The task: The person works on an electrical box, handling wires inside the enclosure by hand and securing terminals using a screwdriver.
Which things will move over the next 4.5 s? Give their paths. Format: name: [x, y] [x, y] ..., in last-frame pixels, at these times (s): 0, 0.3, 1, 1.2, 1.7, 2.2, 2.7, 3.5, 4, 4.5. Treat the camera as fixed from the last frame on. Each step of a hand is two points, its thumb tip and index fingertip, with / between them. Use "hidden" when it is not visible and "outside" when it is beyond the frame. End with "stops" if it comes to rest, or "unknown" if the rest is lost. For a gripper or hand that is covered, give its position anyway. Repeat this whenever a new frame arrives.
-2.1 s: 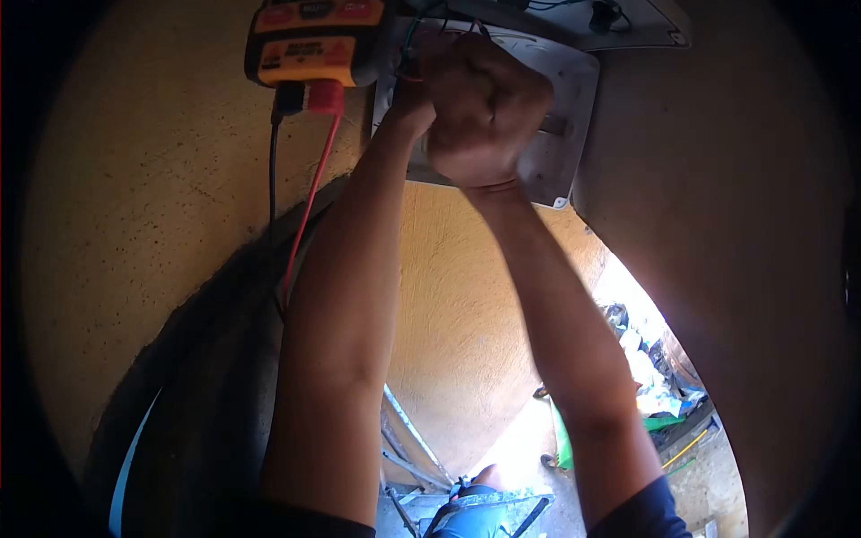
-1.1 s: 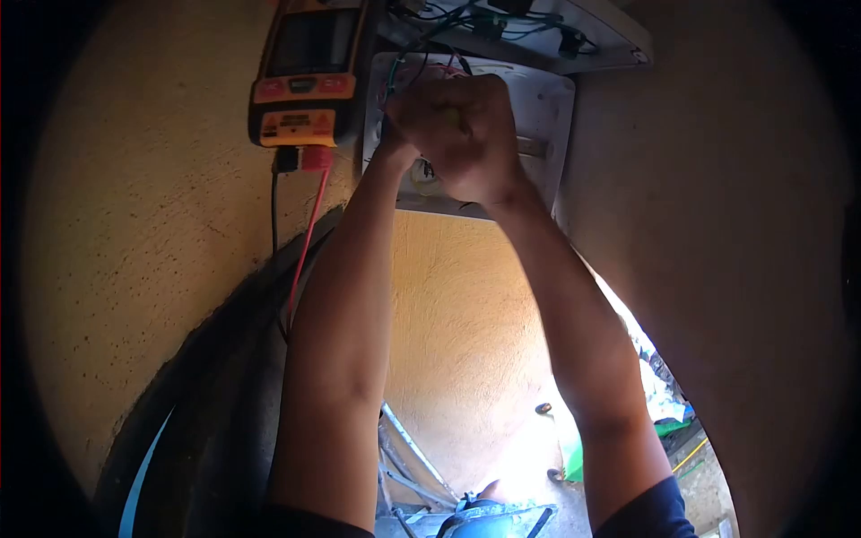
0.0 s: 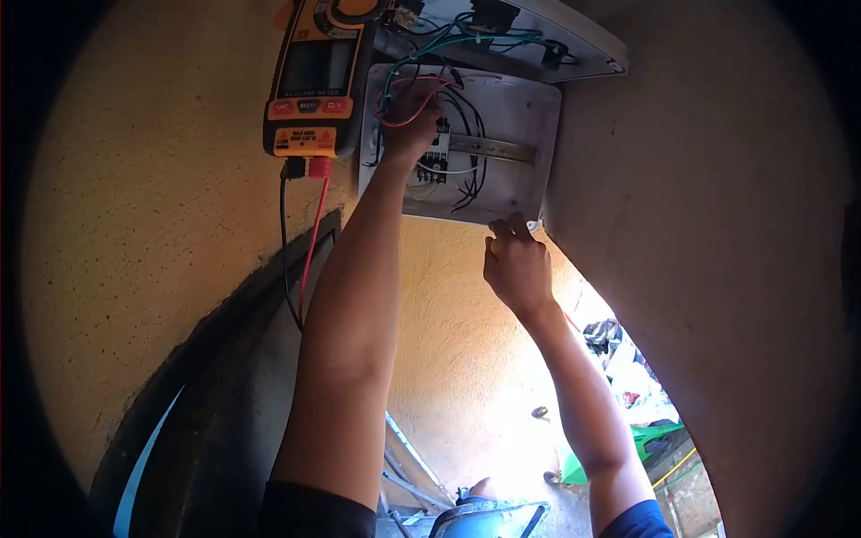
left hand: [439, 104]/[443, 93] [447, 108]/[443, 92] [440, 81]/[440, 87] [440, 84]/[436, 88] [495, 88]/[499, 81] [485, 72]/[483, 72] [447, 76]/[450, 79] [445, 70]/[439, 75] [450, 62]/[444, 64] [448, 68]/[446, 70]

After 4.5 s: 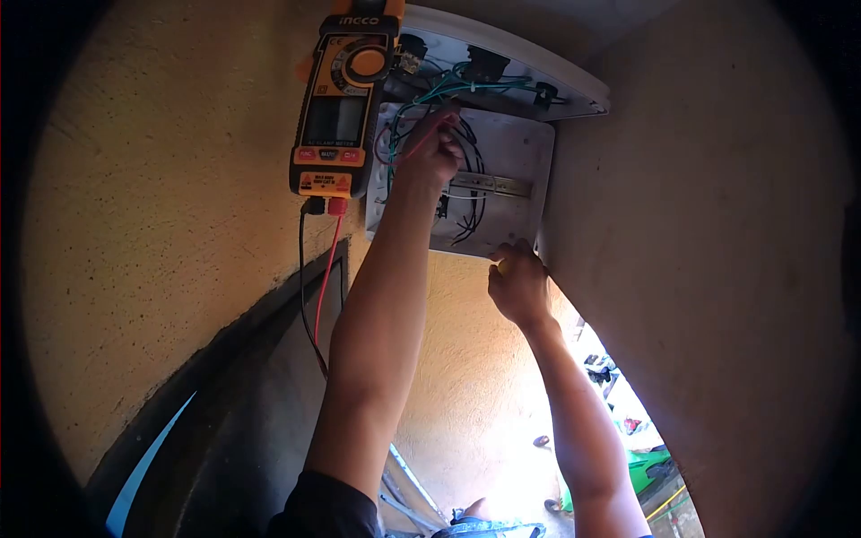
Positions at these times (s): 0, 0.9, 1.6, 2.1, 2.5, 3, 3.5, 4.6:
red and yellow screwdriver: [504, 268] [504, 272] [492, 124] [541, 246] [549, 240] [539, 244] [529, 279] [496, 259]
white enclosure lid with switches: [487, 67] [487, 67] [475, 65] [477, 78] [479, 93] [481, 90] [502, 96] [502, 96]
left hand: [449, 109]/[448, 110] [426, 90]/[422, 91] [430, 113]/[431, 112] [456, 143]/[459, 140] [457, 134]/[456, 143] [458, 130]/[456, 128] [425, 169]/[424, 161] [394, 139]/[387, 135]
right hand: [499, 269]/[496, 258] [499, 274]/[496, 257] [486, 133]/[513, 54] [502, 129]/[513, 79] [523, 120]/[540, 57] [528, 126]/[559, 74] [502, 262]/[506, 245] [492, 257]/[496, 255]

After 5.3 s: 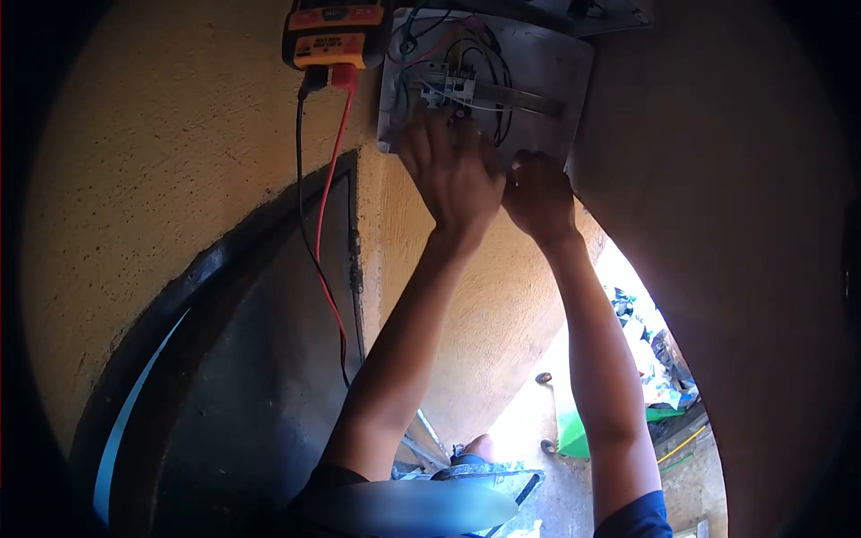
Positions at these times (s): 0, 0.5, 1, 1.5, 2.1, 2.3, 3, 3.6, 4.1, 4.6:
red and yellow screwdriver: [518, 179] [461, 144] [451, 176] [453, 179] [454, 181] [455, 182] [455, 184] [454, 185] [442, 118] [420, 138]
left hand: [483, 133]/[475, 120] [468, 163]/[452, 159] [455, 185]/[448, 162] [455, 187]/[449, 163] [456, 189]/[450, 164] [457, 189]/[450, 165] [455, 190]/[448, 166] [459, 188]/[449, 167] [471, 129]/[453, 113] [451, 139]/[379, 99]
right hand: [516, 178]/[520, 170] [512, 53]/[508, 50] [474, 46]/[475, 48] [465, 61]/[462, 58] [472, 58]/[477, 63] [472, 56]/[475, 61] [473, 57]/[475, 63] [473, 56]/[474, 58] stops

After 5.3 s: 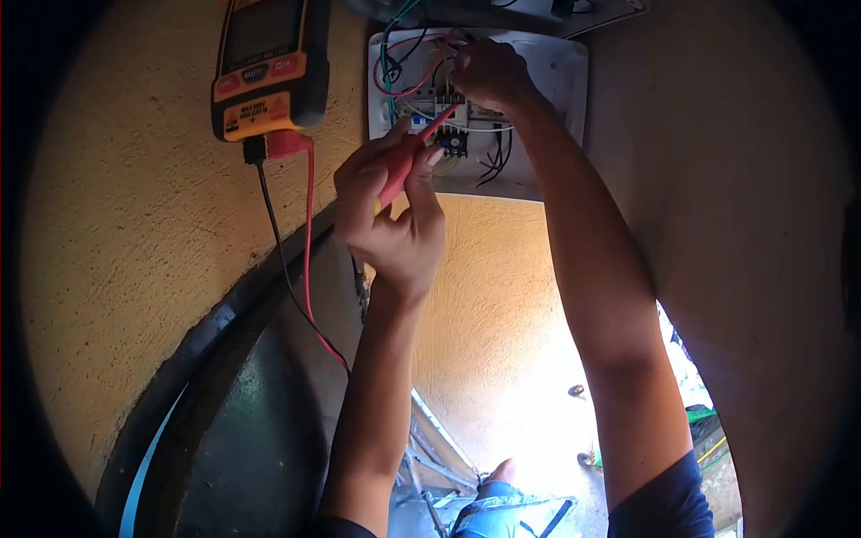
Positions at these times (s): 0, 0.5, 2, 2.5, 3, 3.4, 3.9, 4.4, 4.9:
red and yellow screwdriver: [406, 152] [405, 147] [447, 119] [452, 123] [443, 135] [445, 135] [445, 138] [436, 128] [444, 115]
left hand: [425, 151]/[376, 154] [425, 141]/[390, 136] [452, 143]/[410, 86] [457, 128]/[420, 79] [455, 163]/[422, 119] [482, 164]/[437, 124] [484, 169]/[436, 130] [466, 153]/[413, 110] [448, 156]/[448, 97]

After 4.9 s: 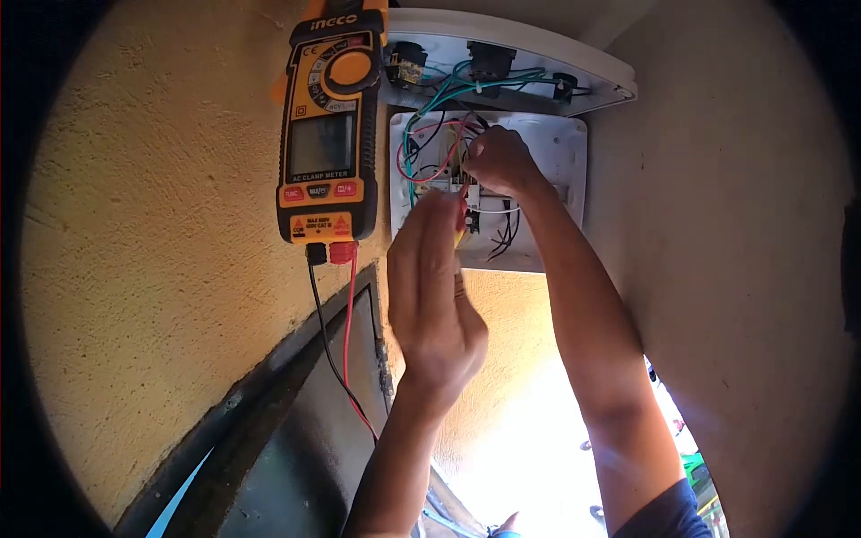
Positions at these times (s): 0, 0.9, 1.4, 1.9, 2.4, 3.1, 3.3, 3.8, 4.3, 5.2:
red and yellow screwdriver: [460, 215] [469, 208] [461, 212] [465, 207] [470, 202] [484, 212] [475, 191] [461, 194] [479, 208] [488, 192]
bundle of red and black wires: [452, 144] [454, 142] [453, 140] [454, 138] [454, 136] [458, 131] [453, 123] [458, 129] [465, 126] [478, 122]
left hand: [464, 248]/[464, 203] [488, 227]/[492, 185] [481, 227]/[487, 191] [478, 220]/[505, 179] [458, 227]/[494, 189] [486, 219]/[508, 181] [477, 211]/[485, 160] [438, 162]/[452, 193] [444, 169]/[469, 219] [471, 173]/[490, 163]

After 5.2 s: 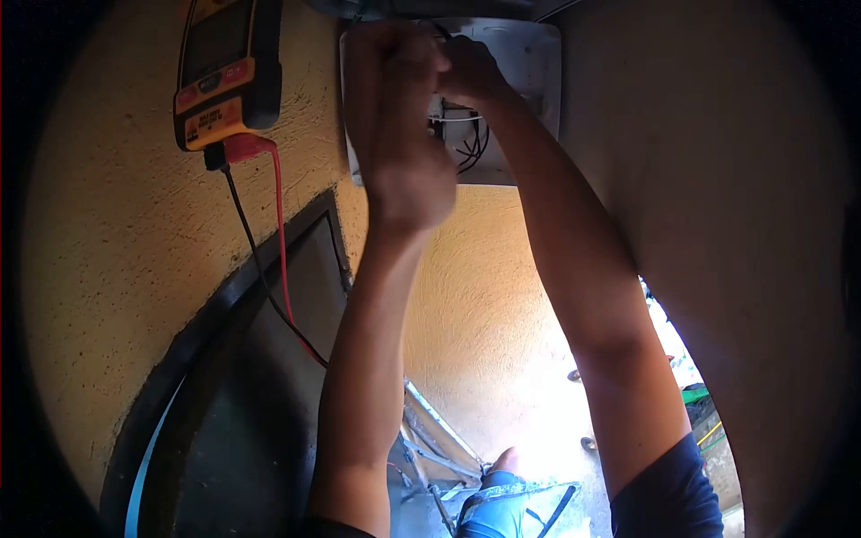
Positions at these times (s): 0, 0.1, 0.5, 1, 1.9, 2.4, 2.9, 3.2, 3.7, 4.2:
red and yellow screwdriver: [436, 74] [424, 77] [420, 52] [403, 62] [383, 104] [395, 118] [386, 105] [380, 97] [393, 102] hidden
left hand: [412, 52]/[437, 43] [384, 45]/[420, 36] [385, 47]/[441, 34] [394, 87]/[413, 81] [414, 64]/[416, 65] [428, 68]/[429, 54] unknown
right hand: [420, 72]/[429, 68] [423, 74]/[432, 75] [444, 23]/[437, 32] [403, 35]/[387, 16] [318, 87]/[370, 72] [357, 59]/[368, 80] unknown

